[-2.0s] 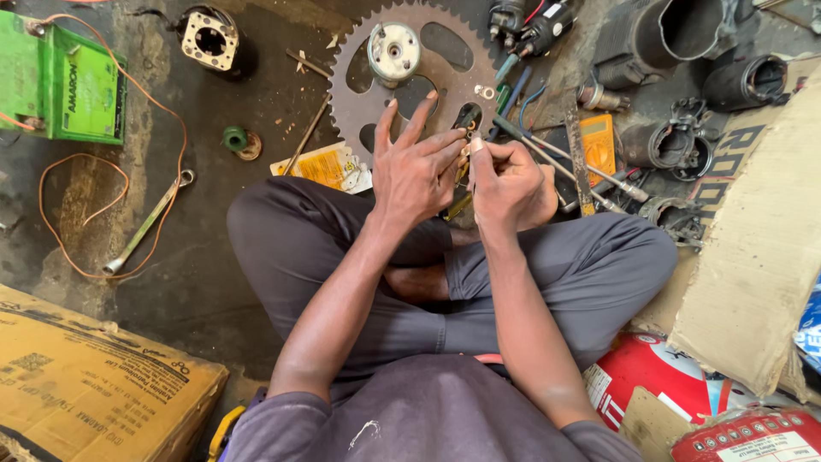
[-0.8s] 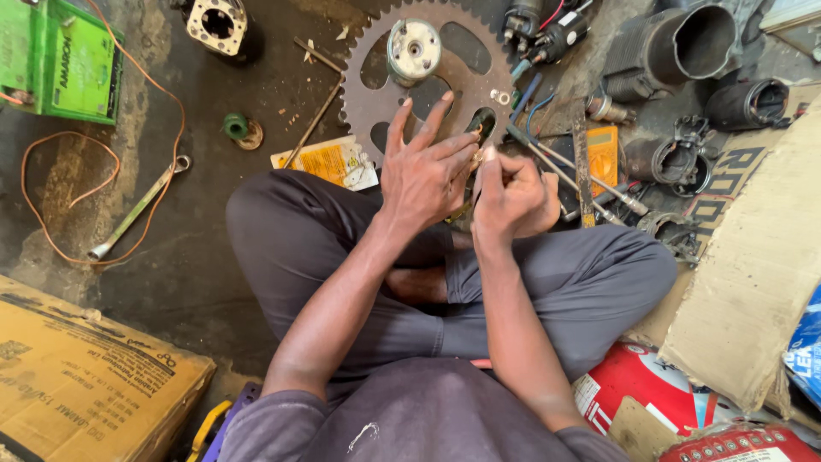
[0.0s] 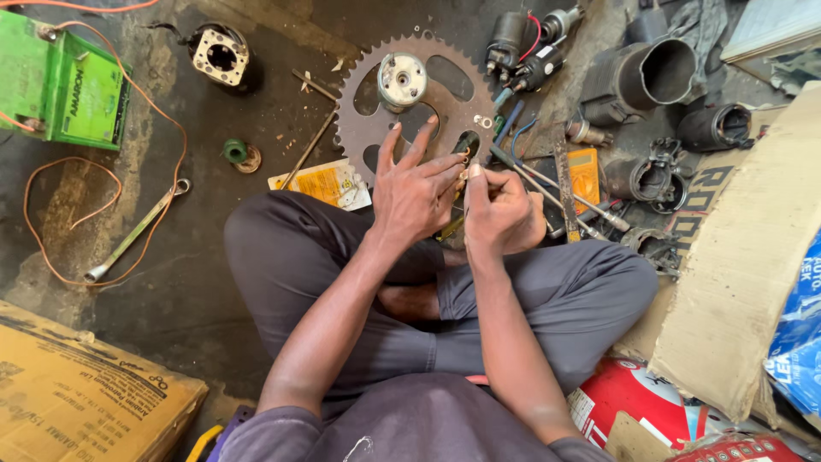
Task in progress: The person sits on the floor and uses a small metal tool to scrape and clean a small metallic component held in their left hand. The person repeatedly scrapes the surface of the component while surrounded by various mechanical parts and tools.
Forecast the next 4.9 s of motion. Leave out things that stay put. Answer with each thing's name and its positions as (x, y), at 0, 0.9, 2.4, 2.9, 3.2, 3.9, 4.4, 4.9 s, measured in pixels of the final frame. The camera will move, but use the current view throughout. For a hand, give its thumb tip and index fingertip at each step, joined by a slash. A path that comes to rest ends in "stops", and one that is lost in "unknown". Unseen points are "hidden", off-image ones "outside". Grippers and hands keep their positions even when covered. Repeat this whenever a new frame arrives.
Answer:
right hand: (476, 176)/(478, 182) (477, 170)/(480, 176) (477, 176)/(477, 186) (495, 168)/(492, 183) (473, 172)/(476, 180) (471, 169)/(474, 179) (467, 173)/(468, 178) (469, 162)/(473, 173)

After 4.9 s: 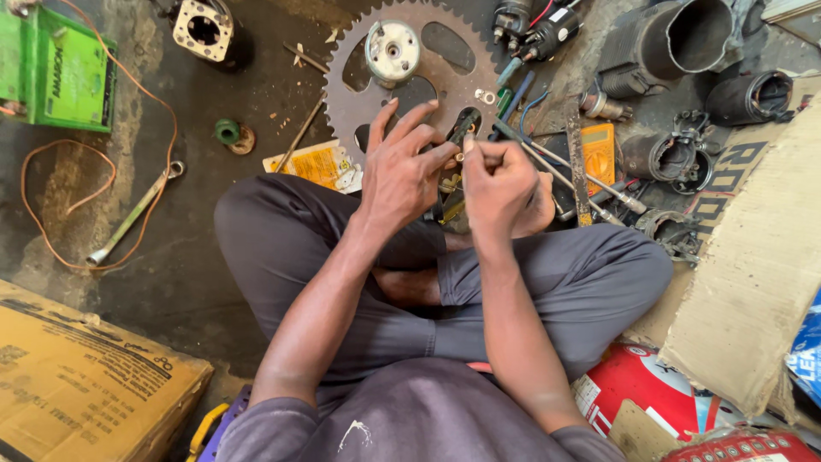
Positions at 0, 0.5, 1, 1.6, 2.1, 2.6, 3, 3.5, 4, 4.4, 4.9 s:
flat gray-brown scraping tool: (464, 171) (467, 172) (463, 185) (463, 193) (466, 188) (470, 176) (473, 174) (463, 186) (474, 178) (474, 190) (470, 180)
right hand: (470, 140)/(475, 152) (472, 150)/(475, 158) (471, 155)/(477, 160) (474, 158)/(478, 163) (473, 153)/(478, 156) (472, 145)/(477, 155) (478, 145)/(482, 152) (472, 157)/(477, 161) stops

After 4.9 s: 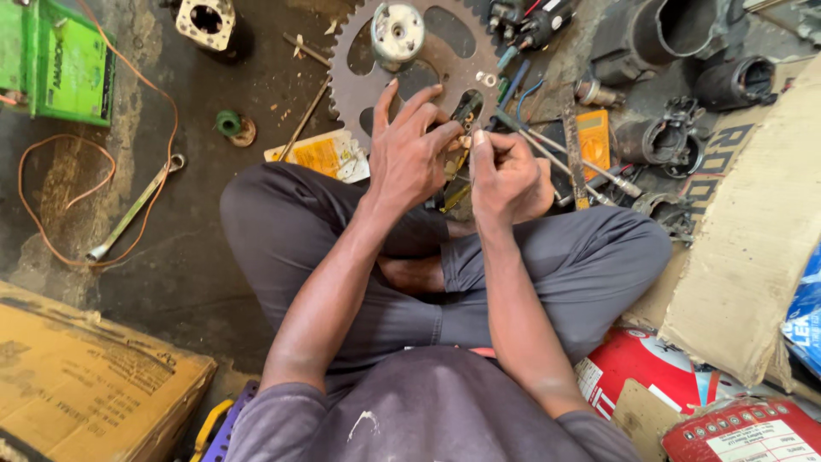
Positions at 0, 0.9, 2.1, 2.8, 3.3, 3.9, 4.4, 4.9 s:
small copper terminal component: (466, 141) (465, 142) (456, 157) (455, 145) (459, 138) stops
left hand: (449, 141)/(459, 131) (449, 142)/(459, 132) (454, 150)/(476, 114) (445, 151)/(464, 112) (452, 147)/(457, 129) stops

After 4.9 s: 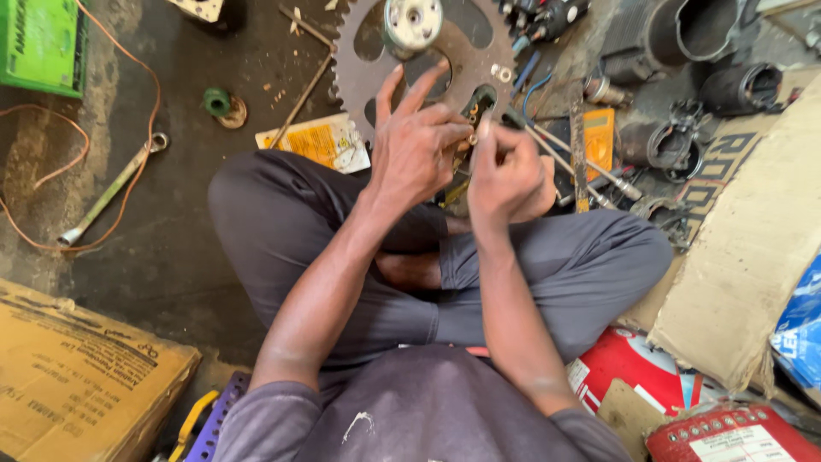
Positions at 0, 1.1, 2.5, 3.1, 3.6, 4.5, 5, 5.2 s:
flat gray-brown scraping tool: (476, 151) (477, 157) (491, 168) (520, 185) (507, 173) (505, 165) (491, 174) (491, 174)
right hand: (485, 132)/(491, 140) (487, 132)/(496, 150) (506, 177)/(514, 145) (527, 179)/(515, 165) (505, 170)/(502, 137) (514, 153)/(502, 133) (506, 152)/(495, 139) (499, 154)/(495, 139)

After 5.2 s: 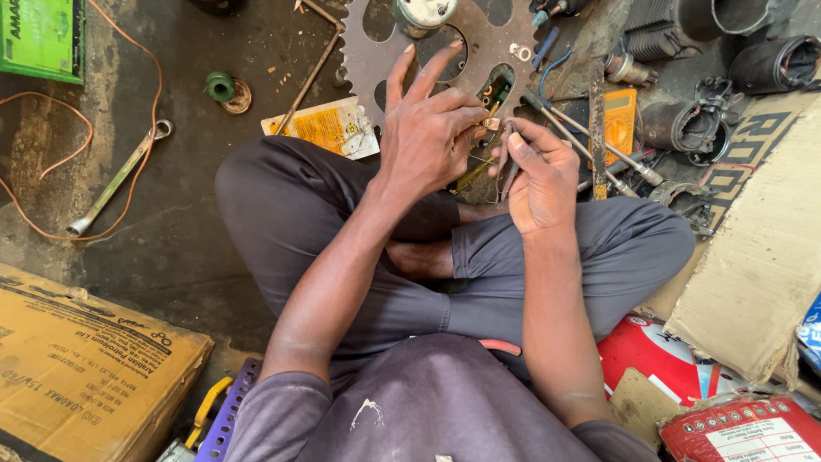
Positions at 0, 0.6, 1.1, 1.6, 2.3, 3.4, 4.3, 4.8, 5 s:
flat gray-brown scraping tool: (505, 160) (500, 163) (503, 163) (494, 165) (485, 170) (489, 168) (483, 169) (480, 177) (478, 178)
left hand: (475, 127)/(481, 114) (474, 128)/(482, 113) (469, 124)/(484, 115) (470, 125)/(483, 114) (463, 114)/(481, 110) (470, 121)/(482, 114) (475, 122)/(486, 111) (468, 123)/(484, 116) (466, 127)/(484, 120)
right hand: (514, 140)/(510, 123) (498, 126)/(505, 114) (502, 121)/(506, 118) (500, 119)/(506, 120) (499, 125)/(506, 122) (499, 118)/(505, 108) (503, 119)/(511, 116) (500, 122)/(507, 117) (504, 129)/(512, 129)

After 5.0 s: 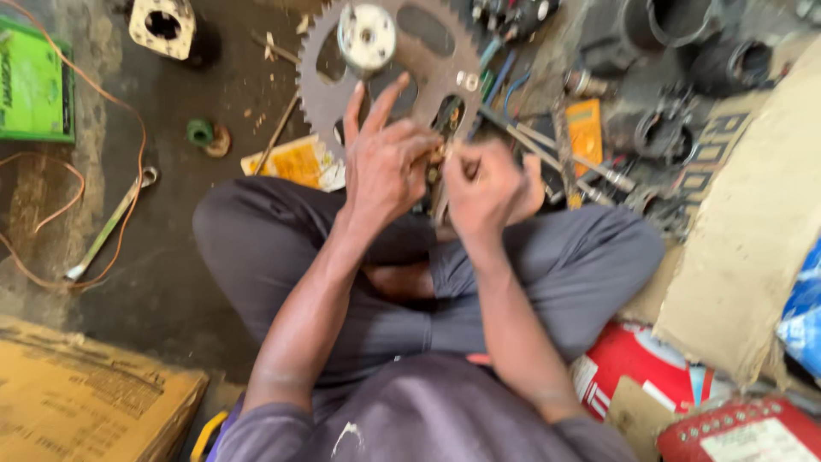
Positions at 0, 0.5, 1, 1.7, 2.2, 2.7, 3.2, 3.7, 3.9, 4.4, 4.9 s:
flat gray-brown scraping tool: (441, 193) (459, 181) (447, 180) (470, 163) (462, 167) (470, 177) (476, 164) (485, 160) (474, 159) (458, 140) (462, 134)
right hand: (461, 144)/(467, 143) (465, 140)/(472, 131) (452, 141)/(455, 131) (469, 150)/(466, 130) (452, 162)/(458, 150) (466, 151)/(475, 136) (488, 141)/(487, 124) (478, 170)/(484, 133) (472, 168)/(479, 142) (456, 140)/(459, 123) (459, 135)/(461, 127)

